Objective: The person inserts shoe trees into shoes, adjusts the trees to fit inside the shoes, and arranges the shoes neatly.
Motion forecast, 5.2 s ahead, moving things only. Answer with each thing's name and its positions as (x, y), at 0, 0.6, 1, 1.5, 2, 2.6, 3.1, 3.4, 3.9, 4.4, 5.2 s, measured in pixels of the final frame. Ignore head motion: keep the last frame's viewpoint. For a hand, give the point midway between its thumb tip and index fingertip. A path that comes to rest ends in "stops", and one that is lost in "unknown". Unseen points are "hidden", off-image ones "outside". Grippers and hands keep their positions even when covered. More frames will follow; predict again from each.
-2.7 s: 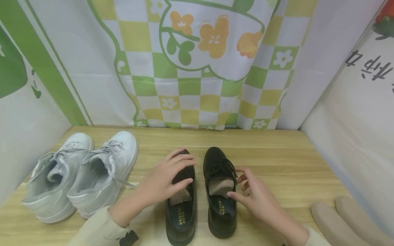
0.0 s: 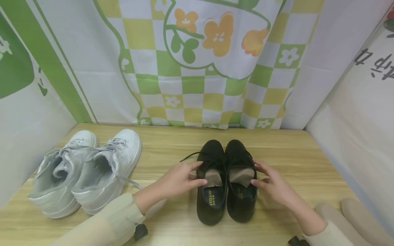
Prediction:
black leather shoe: (212, 180) (224, 174) (231, 171) (242, 165) (252, 161) (261, 159) stops
black leather shoe: (241, 180) (252, 174) (260, 171) (269, 165) (277, 162) (286, 160) (287, 160) stops
beige foam shoe tree: (241, 176) (254, 171) (262, 167) (271, 162) (279, 158) (288, 156) stops
left hand: (199, 170) (213, 163) (220, 160) (231, 153) (240, 151) (250, 149) (248, 151) (239, 157) (198, 173) (135, 172) (42, 157)
right hand: (244, 168) (257, 164) (264, 161) (273, 156) (281, 152) (289, 151) (291, 149) (291, 141) (268, 142) (230, 148) (155, 160)

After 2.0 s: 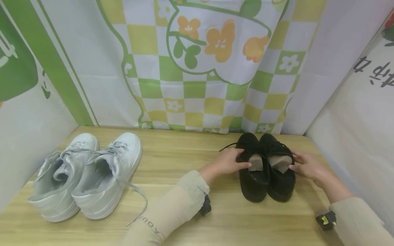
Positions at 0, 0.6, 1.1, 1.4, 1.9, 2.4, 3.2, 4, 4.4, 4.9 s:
black leather shoe: (252, 166) (262, 163) stops
black leather shoe: (278, 167) (287, 164) (288, 165) stops
white sneaker: (61, 178) (61, 178) (61, 178) (61, 178) (61, 178) (61, 178) (61, 178) (63, 178) (65, 177) (77, 177)
beige foam shoe tree: (280, 163) (289, 161) stops
left hand: (241, 155) (250, 154) (248, 155) (240, 162) (199, 177) (136, 175) (43, 160) (50, 170) (53, 170) (69, 176)
right hand: (282, 157) (289, 156) (291, 154) (291, 146) (269, 147) (231, 152) (156, 163) (115, 168) (114, 171) (117, 172)

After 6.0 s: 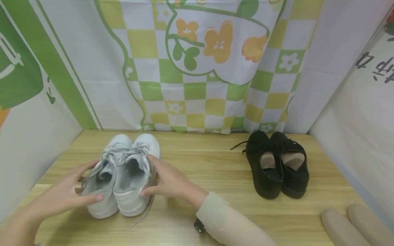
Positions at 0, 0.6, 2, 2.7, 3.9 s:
white sneaker: (106, 177) (123, 175) (167, 178) (185, 178) (193, 178)
white sneaker: (137, 175) (152, 175) (196, 178) (214, 179) (222, 180)
left hand: (98, 175) (116, 174) (162, 180) (180, 179) (186, 172)
right hand: (141, 171) (157, 171) (202, 177) (219, 178) (259, 192)

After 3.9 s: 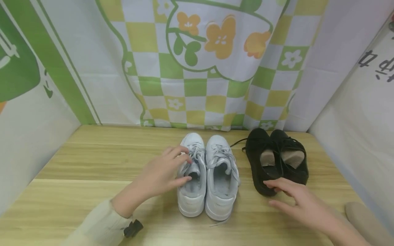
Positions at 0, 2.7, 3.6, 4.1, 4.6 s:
beige foam shoe tree: hidden hidden (307, 218) (286, 205) (258, 195)
left hand: (186, 169) (188, 161) stops

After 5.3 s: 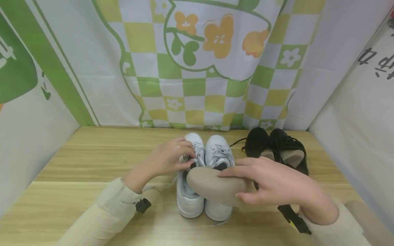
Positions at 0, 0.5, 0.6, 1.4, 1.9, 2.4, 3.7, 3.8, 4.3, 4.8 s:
beige foam shoe tree: (219, 186) (206, 183) (204, 182) (194, 185) (190, 177) stops
left hand: (188, 159) (189, 158) (189, 158) (190, 160) (191, 160) (190, 160) (183, 170) stops
right hand: (223, 183) (204, 177) (200, 178) (188, 181) (184, 170) (184, 167) (185, 172) (185, 172) (184, 172) (186, 168)

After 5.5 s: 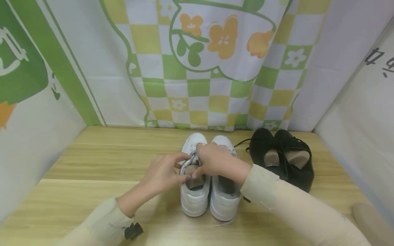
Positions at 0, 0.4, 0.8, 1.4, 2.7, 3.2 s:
left hand: (185, 166) (186, 163) (187, 163) (188, 158) (187, 157) (206, 166)
right hand: (190, 165) (190, 163) (196, 168) (196, 161) (206, 163) (230, 159)

